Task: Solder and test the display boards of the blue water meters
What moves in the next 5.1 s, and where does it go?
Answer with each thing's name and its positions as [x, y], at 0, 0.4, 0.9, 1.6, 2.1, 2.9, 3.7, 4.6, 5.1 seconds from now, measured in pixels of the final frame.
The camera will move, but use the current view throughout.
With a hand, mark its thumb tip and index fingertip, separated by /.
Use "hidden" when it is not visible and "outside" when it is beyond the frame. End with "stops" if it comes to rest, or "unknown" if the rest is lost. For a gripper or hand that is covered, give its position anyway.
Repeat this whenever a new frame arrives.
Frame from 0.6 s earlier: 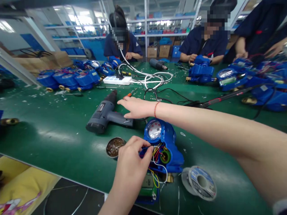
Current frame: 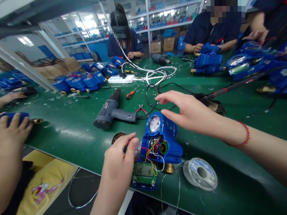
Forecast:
left hand: [137, 137]/[138, 134] [146, 140]/[149, 144] [142, 141]/[145, 145] [140, 141]/[142, 146] [149, 141]/[153, 143] [147, 138]/[150, 141] [149, 139]/[151, 145] [148, 140]/[147, 146] [149, 138]/[151, 141]
right hand: [162, 110]/[156, 102] [154, 136]/[156, 140] [150, 136]/[155, 139] [143, 129]/[148, 135] [183, 122]/[180, 126] [198, 141]/[193, 146] [196, 143]/[191, 146] [198, 141]/[191, 147] [196, 143]/[190, 147]

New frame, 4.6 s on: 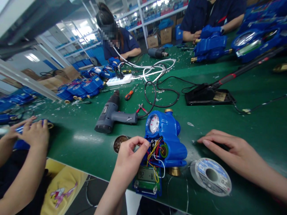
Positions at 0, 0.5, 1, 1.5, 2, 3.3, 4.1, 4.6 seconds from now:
left hand: [148, 142]/[148, 148] [149, 141]/[151, 143] [151, 142]/[152, 147] [145, 144]/[146, 151] [139, 147]/[142, 153] [139, 146]/[142, 152] [139, 146]/[142, 151] [138, 146]/[141, 153]
right hand: [205, 139]/[197, 145] [202, 141]/[196, 145] [201, 143]/[196, 146] [202, 142]/[197, 145] [159, 139]/[158, 142] [152, 138]/[154, 142] [147, 143]/[153, 143] [150, 136]/[156, 139]

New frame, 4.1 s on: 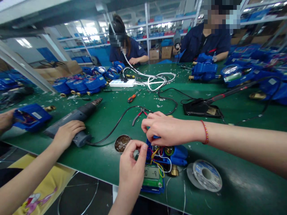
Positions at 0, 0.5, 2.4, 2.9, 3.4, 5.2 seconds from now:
right hand: [152, 143]/[158, 143] [155, 137]/[161, 140] [226, 110]/[232, 112] [225, 109]/[230, 111] [216, 110]/[213, 104] [193, 111]/[191, 100]

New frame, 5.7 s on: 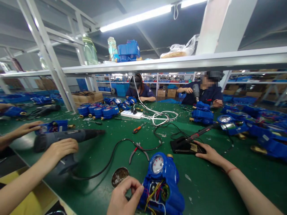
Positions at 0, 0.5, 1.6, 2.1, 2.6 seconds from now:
right hand: [196, 154]/[194, 142] [197, 154]/[196, 143] [201, 158]/[202, 145] [170, 165]/[171, 167] [140, 185]/[148, 189]

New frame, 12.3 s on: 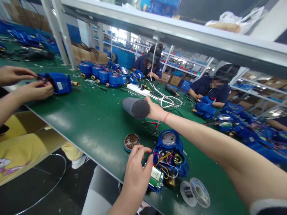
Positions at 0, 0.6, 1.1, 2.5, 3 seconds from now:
left hand: [148, 156]/[152, 154] [155, 153]/[157, 152] stops

